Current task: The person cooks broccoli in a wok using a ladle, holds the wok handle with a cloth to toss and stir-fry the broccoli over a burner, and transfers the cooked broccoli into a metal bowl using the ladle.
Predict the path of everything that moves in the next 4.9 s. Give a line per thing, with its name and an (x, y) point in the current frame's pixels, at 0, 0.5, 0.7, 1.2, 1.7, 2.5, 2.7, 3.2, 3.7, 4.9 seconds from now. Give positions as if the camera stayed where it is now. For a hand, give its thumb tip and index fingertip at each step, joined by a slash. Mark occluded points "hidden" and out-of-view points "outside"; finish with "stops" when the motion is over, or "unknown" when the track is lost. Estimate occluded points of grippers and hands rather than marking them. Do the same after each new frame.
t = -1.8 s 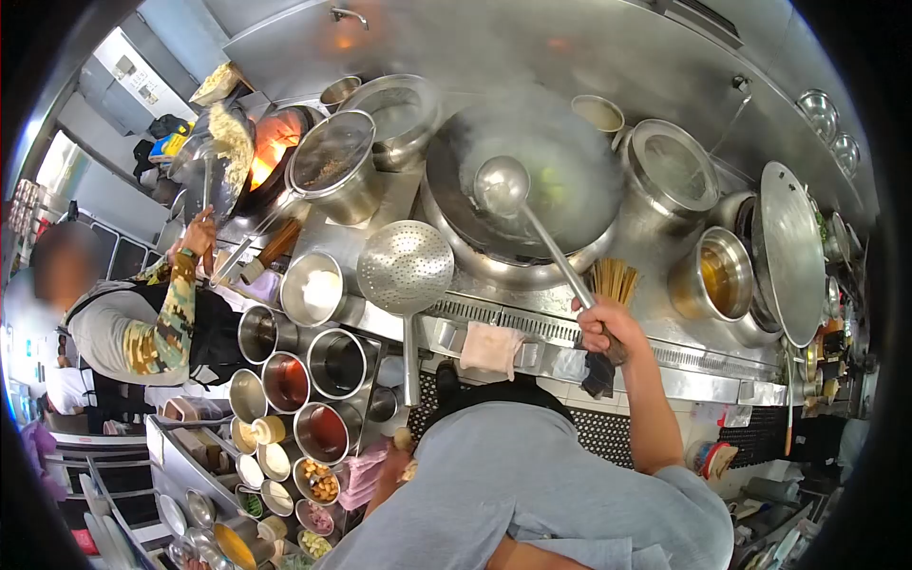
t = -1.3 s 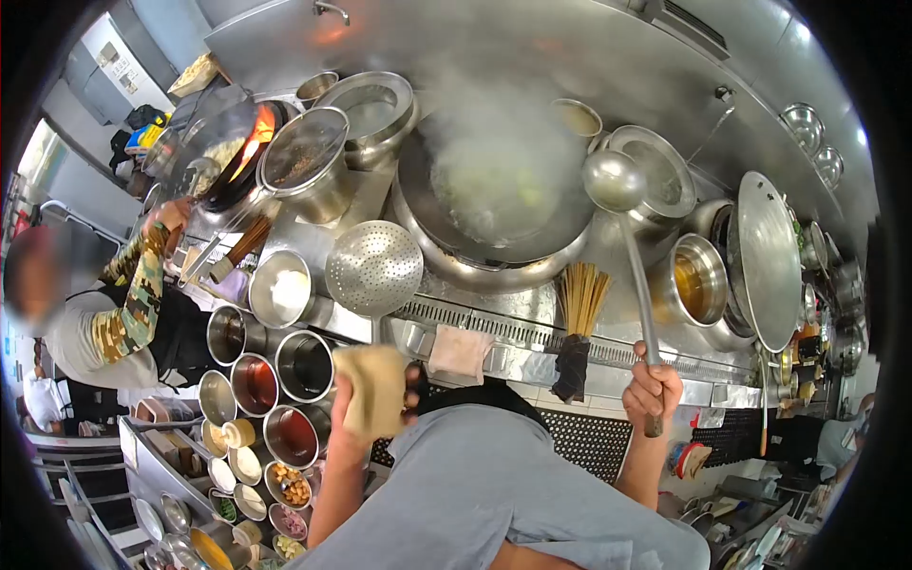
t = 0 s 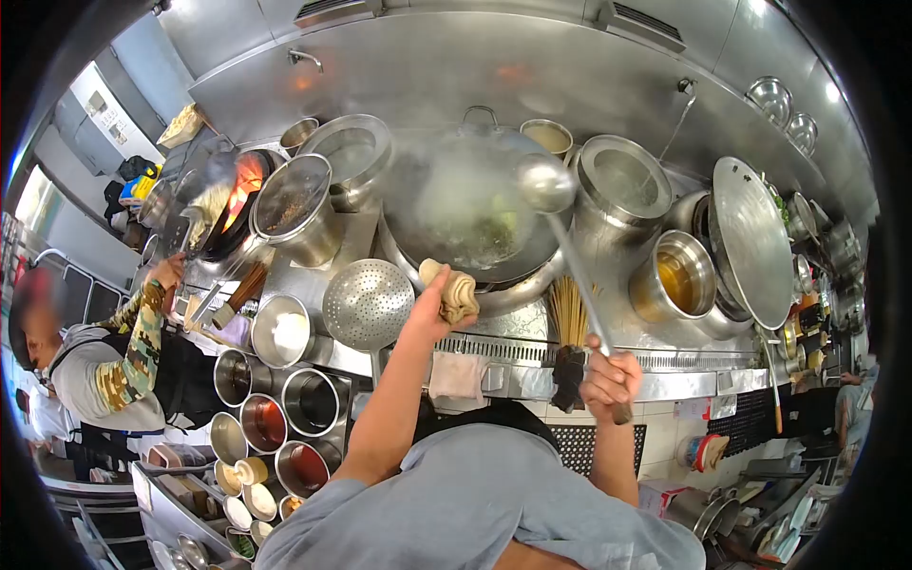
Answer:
long steel ladle: (566, 245) (651, 278) (654, 267) (600, 290) (560, 316) (524, 312) (519, 315) (510, 310) (475, 322) (485, 291)
large black wok: (476, 205) (488, 206) (482, 207) (472, 247) (463, 284) (445, 302) (446, 300) (455, 288) (452, 282) (432, 253)
folded beige cloth: (453, 292) (459, 288) (466, 290) (460, 334) (444, 378) (427, 402) (427, 401) (427, 399) (422, 400) (432, 347)
green broccoli florets: (484, 232) (493, 209) (486, 212) (450, 269) (440, 302) (418, 315) (422, 311) (427, 300) (436, 294) (367, 306)
left hand: (452, 270)/(463, 279) (465, 270)/(469, 277) (469, 277)/(471, 278) (461, 318)/(465, 320) (449, 367)/(453, 368) (431, 393)/(436, 392) (430, 392)/(435, 392) (427, 387)/(437, 390) (422, 389)/(437, 394) (430, 330)/(445, 332)
right hand: (615, 356)/(597, 340) (640, 362)/(639, 352) (638, 366)/(637, 352) (578, 423)/(580, 403) (549, 446)/(548, 422) (531, 442)/(527, 419) (525, 441)/(522, 420) (523, 438)/(518, 413) (497, 427)/(492, 407) (500, 427)/(505, 403)

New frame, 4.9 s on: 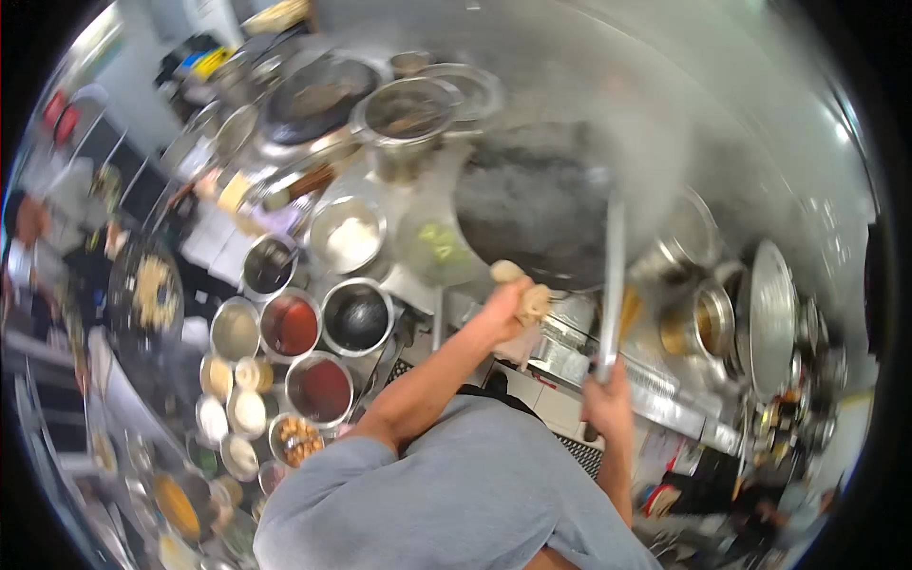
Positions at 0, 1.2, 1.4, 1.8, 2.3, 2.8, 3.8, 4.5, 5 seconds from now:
long steel ladle: (614, 256) (736, 345) (715, 293) (649, 261) (623, 226) (614, 210) (254, 358) (265, 348) (632, 251)
large black wok: (539, 214) (576, 194) stops
folded beige cloth: (524, 295) (421, 348) (454, 328) (467, 312) (542, 271) (463, 339) (379, 454) (387, 452) (502, 407)
perforated steel skimmer: (436, 242) (436, 242) (450, 236) (453, 231) (534, 152) (445, 236) stops
green broccoli florets: (439, 241) (439, 241) (449, 240) (454, 231) (556, 179) (568, 198) stops
left hand: (529, 279)/(542, 285) (414, 333)/(430, 332) (442, 313)/(477, 307) (465, 303)/(484, 307) (546, 282)/(531, 260) (463, 337)/(470, 336) (380, 457)/(393, 436) (382, 454)/(398, 431) (509, 405)/(513, 389)
right hand: (589, 380)/(594, 361) (724, 393)/(717, 383) (709, 369)/(701, 352) (642, 341)/(640, 332) (619, 282)/(604, 269) (595, 331)/(589, 317) (331, 406)/(324, 389) (360, 369)/(331, 373) (646, 344)/(633, 323)

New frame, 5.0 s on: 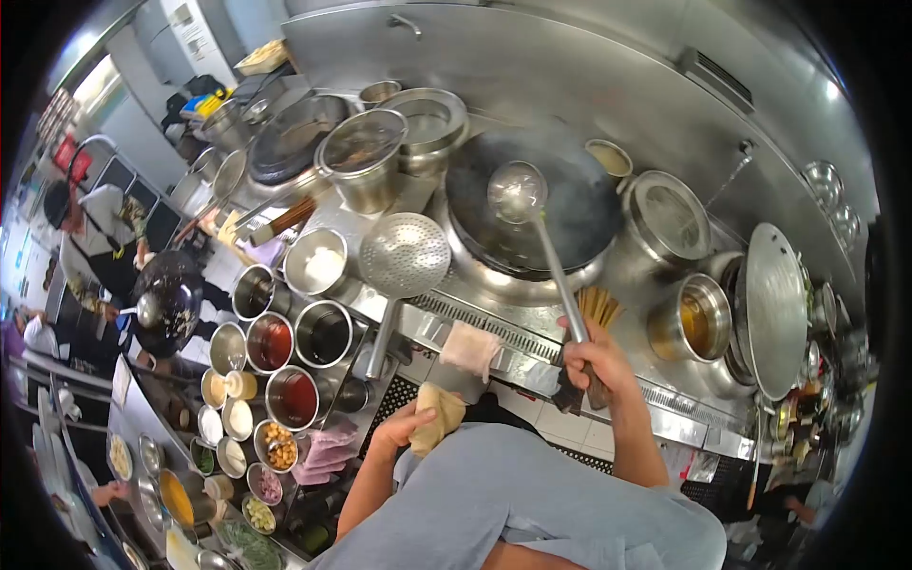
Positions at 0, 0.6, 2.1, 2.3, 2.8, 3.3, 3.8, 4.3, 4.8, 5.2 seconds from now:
long steel ladle: (547, 249) (538, 227) (429, 134) hidden hidden hidden (326, 274) (330, 282) (327, 293) (325, 292)
folded beige cloth: (436, 415) (393, 397) hidden hidden hidden hidden (294, 305) stops
left hand: (435, 412)/(453, 398) (386, 394)/(408, 373) (151, 468)/(151, 431) unknown
right hand: (570, 350)/(561, 327) (543, 346)/(538, 317) (431, 148)/(436, 152) unknown

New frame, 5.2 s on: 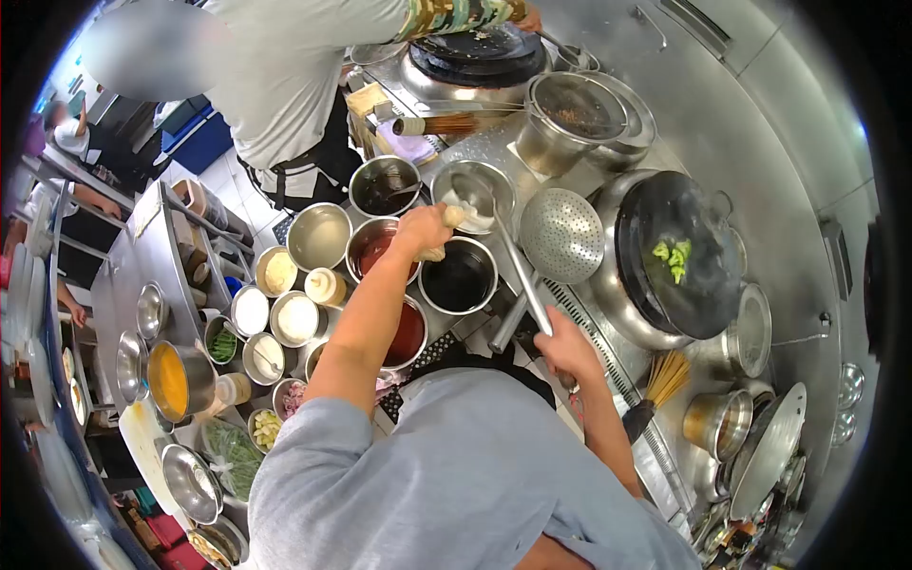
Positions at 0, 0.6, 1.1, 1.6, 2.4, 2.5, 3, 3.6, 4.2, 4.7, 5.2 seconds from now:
long steel ladle: (510, 245) (521, 241) (526, 244) (545, 245) (623, 252) (677, 272) (741, 314) (730, 310) (726, 319) (712, 347) (695, 351)
large black wok: (681, 254) (681, 254) (681, 254) (681, 254) (681, 254) (681, 254) (681, 254) (681, 277) (685, 271) (686, 259) (683, 259)
folded beige cloth: (443, 229) (443, 230) (449, 228) (444, 231) (541, 380) (572, 379) (626, 365) (640, 340) (646, 304) (654, 287) (652, 291)
green broccoli florets: (673, 258) (673, 258) (673, 258) (673, 258) (673, 258) (673, 258) (673, 258) (663, 281) (698, 255) (682, 263) (680, 259)
left hand: (445, 230)/(440, 216) (447, 230)/(442, 214) (456, 226)/(452, 209) (451, 232)/(444, 213) (545, 373)/(558, 374) (569, 370)/(580, 370) (631, 339)/(635, 347) (656, 332)/(658, 340) (654, 313)/(653, 315) (667, 289)/(663, 294) (662, 296)/(656, 294)
right hand: (537, 340)/(539, 319) (544, 335)/(544, 314) (548, 336)/(549, 320) (565, 344)/(550, 322) (650, 359)/(630, 334) (682, 377)/(665, 348) (713, 371)/(713, 356) (704, 385)/(708, 367) (709, 401)/(716, 380) (679, 432)/(697, 412) (648, 437)/(666, 421)

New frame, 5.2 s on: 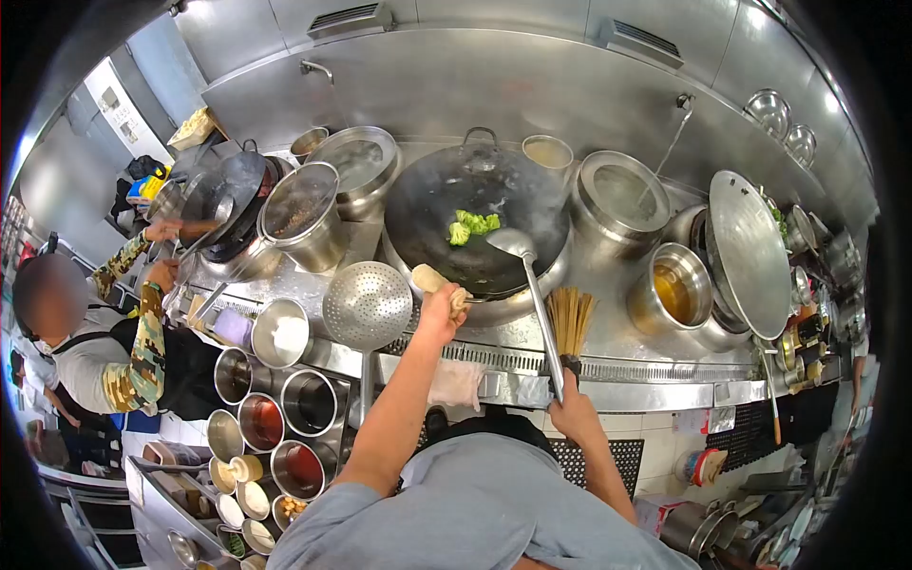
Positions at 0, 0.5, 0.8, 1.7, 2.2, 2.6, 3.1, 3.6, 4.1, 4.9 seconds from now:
long steel ladle: (536, 292) (509, 304) (502, 240) (529, 241) (500, 304) (512, 307) (513, 232) (516, 264) (513, 290) (511, 282)
large black wok: (476, 222) (474, 239) (480, 236) (478, 236) (482, 213) (484, 216) (478, 248) (477, 227) (471, 232) (469, 234)
folded beige cloth: (443, 289) (447, 306) (449, 325) (442, 318) (445, 286) (445, 288) (446, 348) (446, 297) stops
green broccoli florets: (472, 225) (470, 232) (475, 188) (474, 190) (471, 213) (473, 215) (475, 175) (462, 232) (468, 235) (461, 231)
left hand: (455, 285)/(453, 285) (463, 298)/(467, 299) (466, 329)/(460, 322) (456, 314)/(454, 311) (452, 280)/(462, 287) (454, 284)/(462, 289) (463, 341)/(461, 336) (459, 299)/(466, 300) (456, 288)/(463, 292) (458, 288)/(468, 293)
right hand: (557, 403)/(569, 371) (583, 391)/(572, 351) (558, 326)/(561, 293) (539, 362)/(547, 336) (520, 402)/(530, 387) (548, 389)/(555, 376) (550, 306)/(555, 290) (554, 322)/(555, 308) (571, 354)/(566, 334) (556, 340)/(553, 315)

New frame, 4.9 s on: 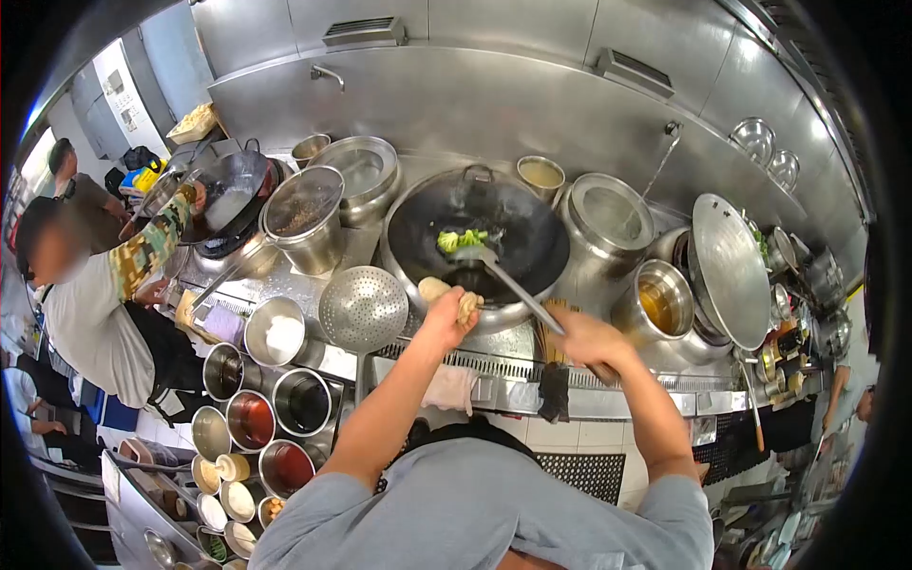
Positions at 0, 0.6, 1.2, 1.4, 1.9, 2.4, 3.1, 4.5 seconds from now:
long steel ladle: (513, 285) (558, 274) (498, 293) (515, 283) (500, 245) (478, 264) (359, 565) outside
large black wok: (477, 239) (476, 246) (514, 262) (498, 259) (489, 221) (532, 224) (483, 466) (483, 466)
folded beige cloth: (449, 296) (436, 309) (454, 333) (439, 314) (419, 311) (462, 322) outside outside
green broccoli florets: (460, 241) (464, 224) (472, 262) (490, 245) (464, 188) (440, 220) outside outside
left hand: (459, 292)/(468, 297) (450, 310)/(446, 304) (461, 318)/(466, 321) (449, 304)/(452, 306) (441, 332)/(414, 308) (460, 318)/(473, 320) (457, 568)/(447, 562) outside
right hand: (555, 339)/(551, 317) (583, 309)/(585, 318) (526, 304)/(506, 311) (545, 305)/(530, 310) (548, 307)/(524, 294) (544, 327)/(515, 311) (435, 543)/(411, 543) outside

